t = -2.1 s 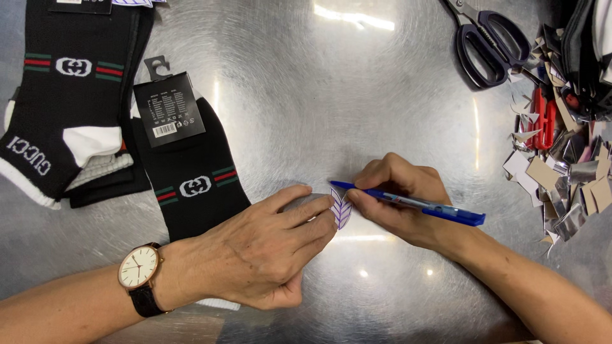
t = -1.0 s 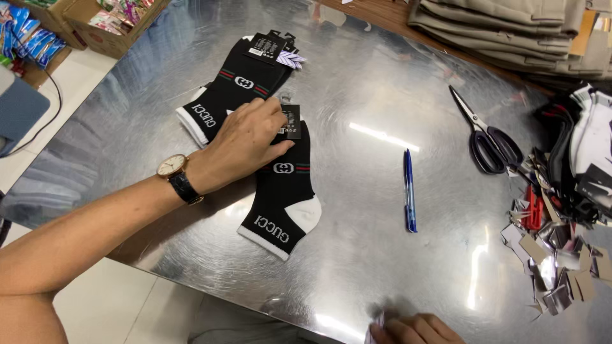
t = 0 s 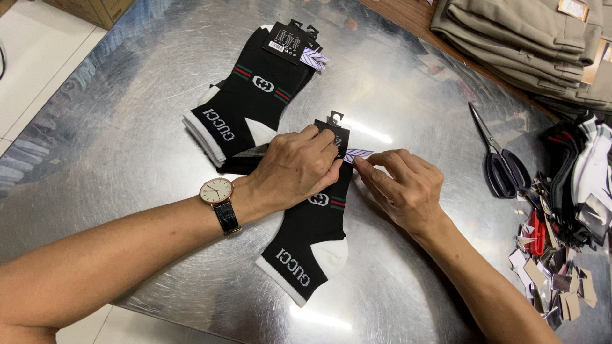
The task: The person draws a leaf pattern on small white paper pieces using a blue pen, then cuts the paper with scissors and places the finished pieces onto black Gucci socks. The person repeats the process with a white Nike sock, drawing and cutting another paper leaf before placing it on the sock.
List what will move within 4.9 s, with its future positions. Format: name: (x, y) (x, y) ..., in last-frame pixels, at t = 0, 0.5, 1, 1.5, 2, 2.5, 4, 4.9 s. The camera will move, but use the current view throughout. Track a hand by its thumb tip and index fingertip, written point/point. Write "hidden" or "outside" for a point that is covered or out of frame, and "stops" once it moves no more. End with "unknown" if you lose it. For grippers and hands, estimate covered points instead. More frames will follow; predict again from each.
paper leaf with blue drawn veins: (357, 155) (359, 157) (359, 155) (355, 150) (398, 156) (325, 65) hidden (378, 80)
black Gucci socks with card tag: (317, 205) (320, 203) (322, 203) (324, 202) (343, 211) (286, 92) hidden (319, 103)
white Nike socks with card tag: hidden hidden hidden hidden hidden hidden (494, 177) (347, 197)
left hand: (339, 163)/(322, 165) (338, 172)/(322, 167) (339, 173)/(324, 165) (340, 172)/(324, 166) (347, 188)/(321, 115) (231, 109)/(207, 82) (399, 296)/(407, 290) (349, 233)/(369, 173)
right hand: (359, 167)/(355, 160) (367, 176)/(373, 145) (360, 171)/(362, 144) (353, 149)/(360, 137) (378, 156)/(392, 117) (326, 37)/(352, 15) (551, 143)/(540, 127) (551, 250)/(551, 242)

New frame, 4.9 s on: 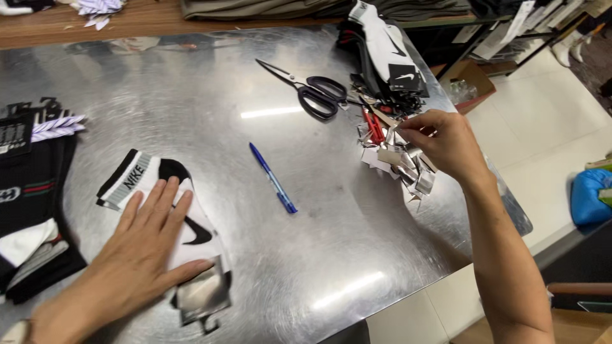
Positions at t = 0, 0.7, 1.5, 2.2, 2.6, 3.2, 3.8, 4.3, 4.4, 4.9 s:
blue ballpoint pen: (274, 178) (274, 178) (274, 178) (274, 178) (274, 178) (274, 178) (274, 178) (329, 143) (337, 143) (374, 147)
white Nike socks with card tag: (182, 229) (173, 233) (212, 272) (159, 243) (153, 251) stops
small plain white paper piece: hidden hidden hidden (385, 161) (386, 161) (398, 121) (288, 193) (239, 209) (243, 204) (233, 186)
left hand: (208, 260)/(186, 193) (149, 199)/(110, 143) (153, 310)/(153, 272) (201, 251)/(170, 183) (199, 255)/(166, 189) (205, 248)/(172, 185) (247, 260)/(235, 211) (241, 213)/(238, 226) (242, 215)/(242, 224) (224, 197)/(228, 184)
right hand: (405, 133)/(403, 125) (223, 328)/(192, 293) (259, 143)/(249, 129) (399, 149)/(400, 126) (382, 164)/(386, 149) (399, 130)/(405, 126) (284, 194)/(287, 194) (333, 152)/(329, 139) (307, 166)/(302, 151) (244, 195)/(233, 179)

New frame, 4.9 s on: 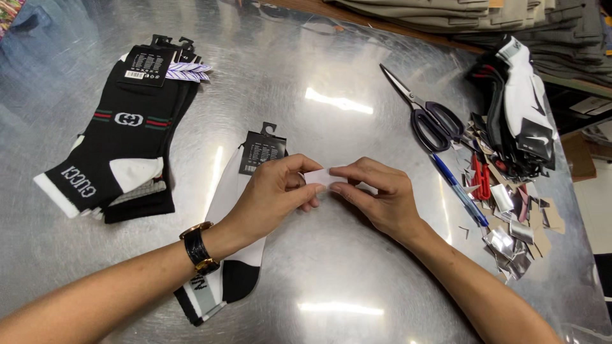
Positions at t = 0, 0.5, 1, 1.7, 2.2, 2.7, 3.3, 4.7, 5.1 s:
small plain white paper piece: (324, 178) (324, 181) (332, 175) (328, 185) (332, 186) (335, 177) (309, 150) (321, 156) (329, 149)
large dark-handled scissors: (423, 109) (423, 109) (423, 109) (423, 109) (423, 109) (423, 109) (435, 113) (366, 186) (351, 196)
left hand: (322, 186)/(325, 175) (324, 187)/(328, 175) (319, 177)/(322, 175) (327, 186)/(327, 185) (328, 185)/(333, 186) (331, 174)/(335, 175) (311, 145)/(319, 134) (318, 156)/(326, 133) (321, 154)/(326, 147)
right hand: (336, 190)/(332, 172) (338, 188)/(335, 175) (344, 181)/(340, 175) (340, 191)/(337, 182) (342, 192)/(340, 186) (348, 190)/(344, 186) (448, 142)/(463, 129) (365, 214)/(339, 179) (345, 223)/(324, 190)

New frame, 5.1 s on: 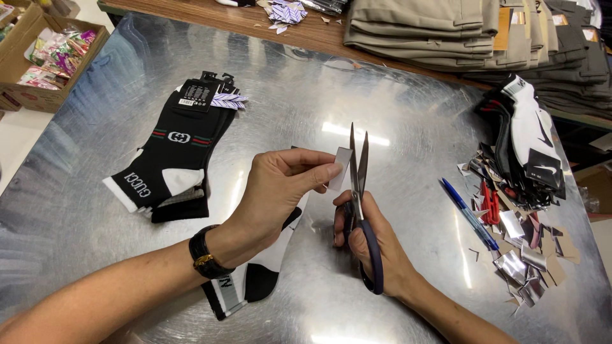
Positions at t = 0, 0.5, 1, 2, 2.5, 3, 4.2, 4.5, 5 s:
small plain white paper piece: (340, 168) (344, 173) (345, 174) (337, 173) (327, 170) (311, 156) (355, 207) (347, 188) (337, 159)
large dark-handled scissors: (359, 208) (352, 215) (354, 215) (367, 215) (370, 211) (372, 182) (393, 182) (392, 183) (354, 214)
left hand: (333, 171)/(338, 166) (338, 172)/(343, 169) (340, 174)/(344, 169) (333, 171)/(339, 165) (327, 166)/(332, 163) (310, 152)/(310, 152) (343, 223)/(350, 206) (341, 196)/(346, 183) (330, 165)/(336, 162)
right hand: (353, 232)/(335, 206) (346, 236)/(329, 214) (354, 239)/(333, 221) (365, 237)/(348, 226) (362, 225)/(357, 228) (361, 199)/(375, 176) (365, 193)/(372, 177) (370, 193)/(374, 177) (348, 232)/(336, 216)

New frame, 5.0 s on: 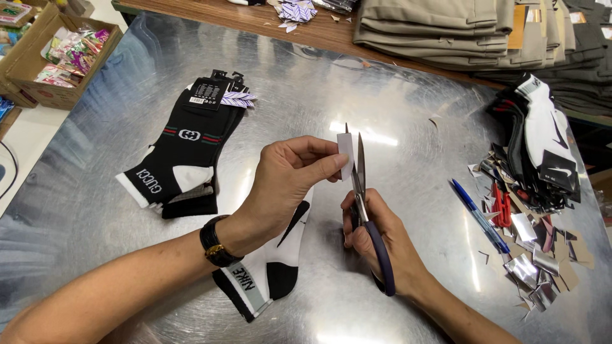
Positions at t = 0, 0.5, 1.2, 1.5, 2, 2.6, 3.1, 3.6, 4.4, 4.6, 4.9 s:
large dark-handled scissors: (362, 210) (363, 207) (364, 208) (365, 208) (386, 200) (380, 204) stops
left hand: (338, 161)/(344, 158) (338, 160)/(341, 159) (338, 162)/(343, 159) (339, 162)/(344, 161) (337, 158)/(349, 153) (341, 168)/(352, 164) (343, 173)/(353, 173) (341, 165)/(343, 176) (338, 161)/(341, 172) stops
right hand: (356, 229)/(344, 214) (345, 227)/(339, 212) (347, 228)/(340, 217) (347, 226)/(341, 218) (391, 216)/(356, 206) (378, 224)/(358, 219) (382, 220)/(360, 219) (383, 222)/(363, 220) (381, 225)/(371, 225) (379, 225)/(371, 226) (374, 225)/(371, 226)

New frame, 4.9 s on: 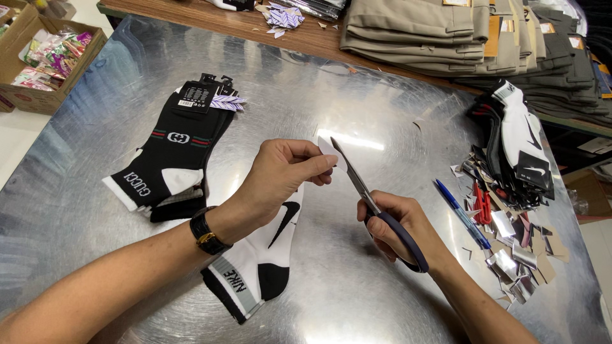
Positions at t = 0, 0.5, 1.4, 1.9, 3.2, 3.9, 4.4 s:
blue ballpoint pen: (463, 214) (463, 214) (463, 214) (463, 214) (463, 214) (496, 234) (358, 152)
small plain white paper piece: (329, 151) (296, 154) (330, 198) (329, 195) (334, 209) (341, 217) (336, 223)
large dark-handled scissors: (372, 205) (401, 161) (408, 151) stops
left hand: (331, 160)/(331, 170) (302, 159)/(296, 165) (322, 203)/(328, 189) (323, 199)/(343, 197) (318, 238)/(330, 221) (324, 267)/(340, 235) (327, 276)/(339, 242)
right hand: (366, 222)/(363, 224) (397, 182)/(404, 162) (338, 193)/(338, 194) (335, 197)/(329, 186) (444, 214)/(432, 194) (464, 225)/(456, 216) (334, 147)/(312, 129)

